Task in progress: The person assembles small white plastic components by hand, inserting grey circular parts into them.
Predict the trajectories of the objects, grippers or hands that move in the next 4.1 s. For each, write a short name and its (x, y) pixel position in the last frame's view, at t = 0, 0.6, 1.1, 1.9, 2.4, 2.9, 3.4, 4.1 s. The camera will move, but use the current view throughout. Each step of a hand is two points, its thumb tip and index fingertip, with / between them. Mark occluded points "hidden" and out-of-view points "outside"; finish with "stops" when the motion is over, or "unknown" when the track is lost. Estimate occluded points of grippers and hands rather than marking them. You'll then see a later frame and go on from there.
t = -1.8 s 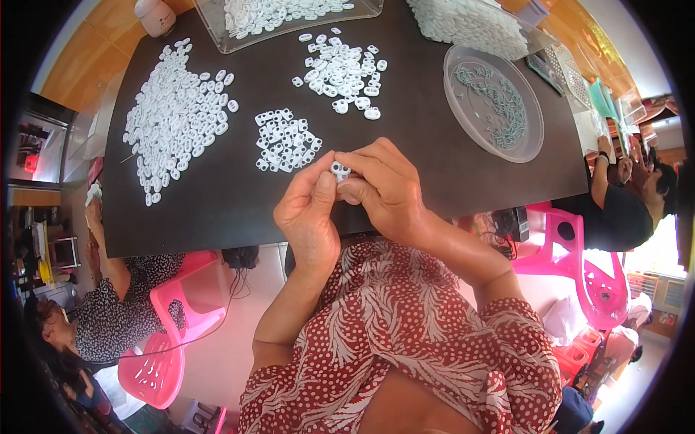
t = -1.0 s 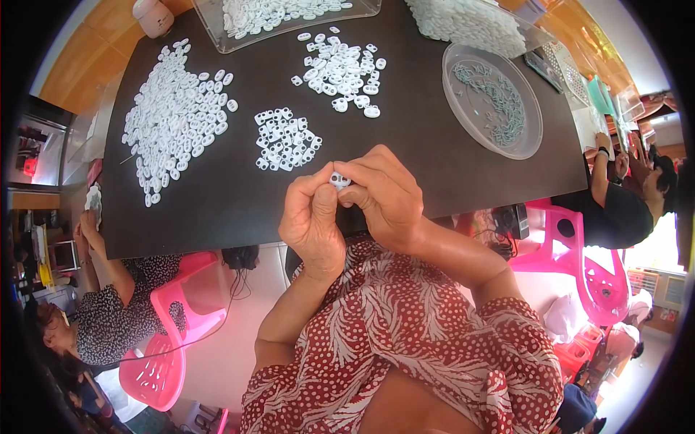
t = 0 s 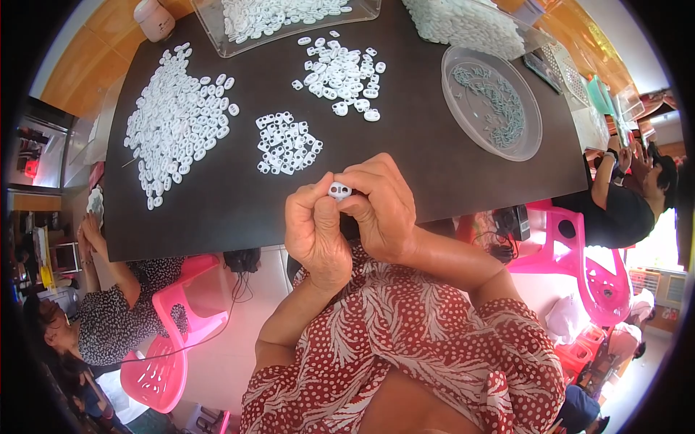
white two-hole plastic cord lock: (340, 191) (340, 193) (340, 193) (353, 172) hidden hidden hidden hidden
left hand: (326, 200)/(328, 180) (326, 203)/(330, 187) (323, 204)/(326, 183) (344, 180)/(345, 163) (291, 91)/(292, 81) (293, 86)/(286, 79) (296, 89)/(285, 83) (338, 146)/(336, 149)
right hand: (339, 198)/(345, 177) (336, 198)/(345, 181) (337, 201)/(345, 174) (358, 175)/(363, 161) (481, 19)/(479, 15) outside (405, 105)/(404, 98) (449, 105)/(448, 99)

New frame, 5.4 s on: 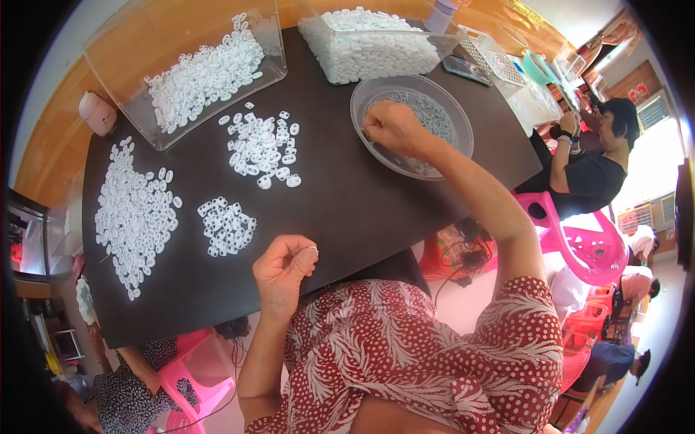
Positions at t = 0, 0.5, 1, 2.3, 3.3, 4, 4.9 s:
small white plastic insert: (314, 250) (312, 249) (310, 248) (305, 242) (289, 239) (283, 243) (278, 242)
small grey metal spring: hidden (376, 138) (383, 131) (380, 131) (298, 235) (289, 239) (285, 239)
left hand: (312, 248)/(311, 245) (309, 247)/(308, 246) (308, 248)/(306, 247) (300, 242)/(301, 239) (288, 241)/(289, 236) (285, 245)/(286, 242) (277, 244)/(278, 238)
right hand: (371, 127)/(374, 125) (382, 127)/(385, 129) (391, 124)/(387, 123) (390, 134)/(392, 130) (304, 236)/(300, 225) (295, 241)/(292, 232) (306, 206)/(302, 197)

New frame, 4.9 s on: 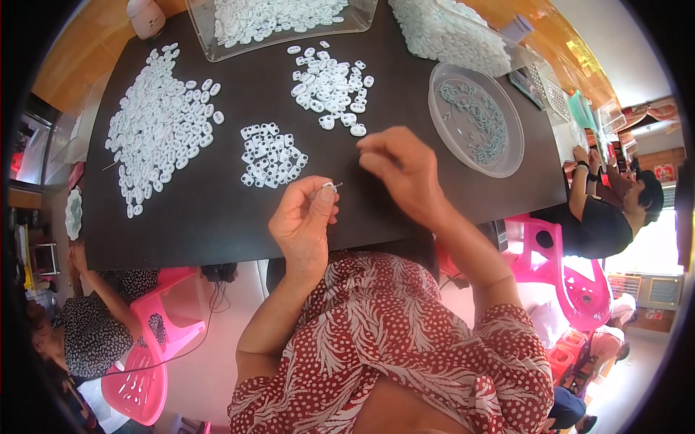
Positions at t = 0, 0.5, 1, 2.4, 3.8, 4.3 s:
small white plastic insert: (329, 187) (331, 188) (332, 189) (330, 177) (348, 186) (349, 170)
small grey metal spring: (338, 186) (340, 186) (341, 187) (338, 180) (356, 191) (357, 175)
white oval plastic shell: hidden hidden hidden (347, 177) (363, 194) (364, 180)
right hand: (368, 158)/(368, 148) (356, 115)/(355, 109) (334, 106)/(340, 105) (356, 184)/(352, 169) (373, 195)/(375, 186) (370, 183)/(371, 175)

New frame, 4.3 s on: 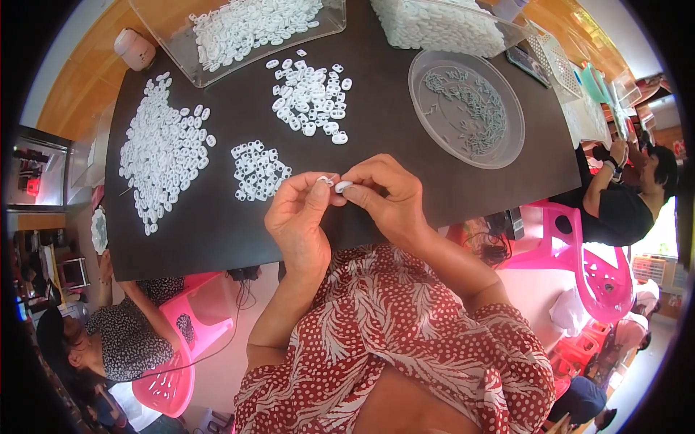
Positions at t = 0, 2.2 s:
white oval plastic shell: (343, 187) (319, 179)
left hand: (321, 181)/(323, 175) (315, 187)/(306, 168)
right hand: (351, 189)/(350, 181) (331, 182)/(326, 175)

